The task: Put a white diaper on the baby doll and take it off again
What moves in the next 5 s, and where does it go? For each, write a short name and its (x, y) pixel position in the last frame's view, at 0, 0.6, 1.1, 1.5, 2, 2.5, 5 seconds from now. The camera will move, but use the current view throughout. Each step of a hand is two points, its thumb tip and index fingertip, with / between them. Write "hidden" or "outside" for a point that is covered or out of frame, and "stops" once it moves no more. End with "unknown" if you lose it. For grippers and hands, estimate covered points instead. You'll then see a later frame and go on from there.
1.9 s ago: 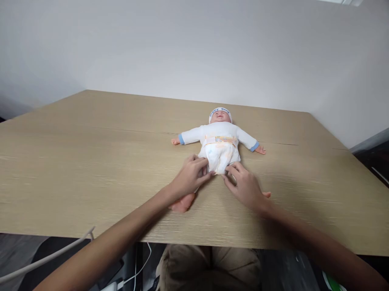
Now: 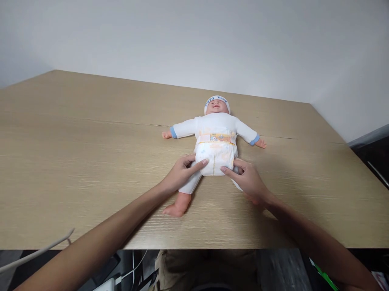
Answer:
baby doll in white outfit: (216, 141) (216, 141) (216, 141) (216, 141) (216, 141) (216, 141) outside
white diaper: (216, 154) (216, 154) (216, 155) (217, 155) (217, 155) (217, 153) outside
left hand: (210, 160)/(209, 166) (209, 159)/(206, 168) (213, 177)/(209, 163) (208, 175)/(209, 161) (208, 169)/(211, 161) (204, 162)/(204, 161) outside
right hand: (221, 168)/(227, 174) (224, 166)/(229, 177) (219, 175)/(226, 175) (222, 175)/(223, 173) (224, 174)/(230, 176) (230, 177)/(230, 165) (260, 287)/outside

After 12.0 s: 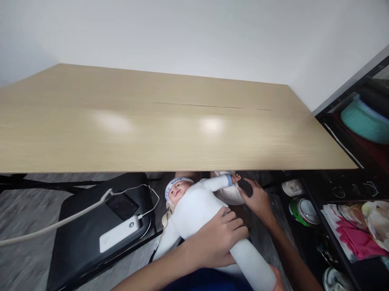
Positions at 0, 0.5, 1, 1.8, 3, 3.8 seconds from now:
baby doll in white outfit: (207, 220) (203, 220) (207, 230) (212, 159) (206, 115) (206, 110)
left hand: (246, 255)/(241, 242) (233, 263)/(237, 242) (179, 241)/(172, 225) (187, 146)/(183, 136) (185, 106)/(176, 101) (181, 100)/(176, 96)
right hand: (241, 187)/(243, 178) (217, 189)/(212, 184) (213, 190)/(209, 188) (235, 143)/(237, 141) (226, 111)/(228, 105) (232, 106)/(234, 104)

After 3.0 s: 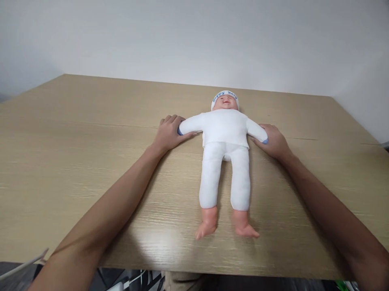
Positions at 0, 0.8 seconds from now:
left hand: (197, 133)/(186, 125) (192, 125)/(186, 117)
right hand: (252, 139)/(255, 130) (262, 134)/(263, 128)

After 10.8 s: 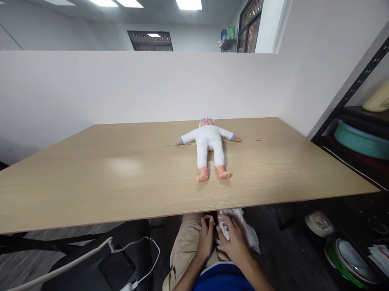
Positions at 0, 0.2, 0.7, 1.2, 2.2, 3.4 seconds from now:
white diaper: (237, 229) (230, 229) (237, 254) (218, 229) (219, 213) (212, 203)
left hand: (215, 219)/(214, 218) (224, 218)/(219, 221) (227, 246)/(225, 248) unknown
right hand: (222, 226)/(220, 216) (236, 220)/(237, 213) (240, 244)/(240, 243) (240, 246)/(243, 241) (207, 201)/(207, 182) (202, 203)/(202, 180)

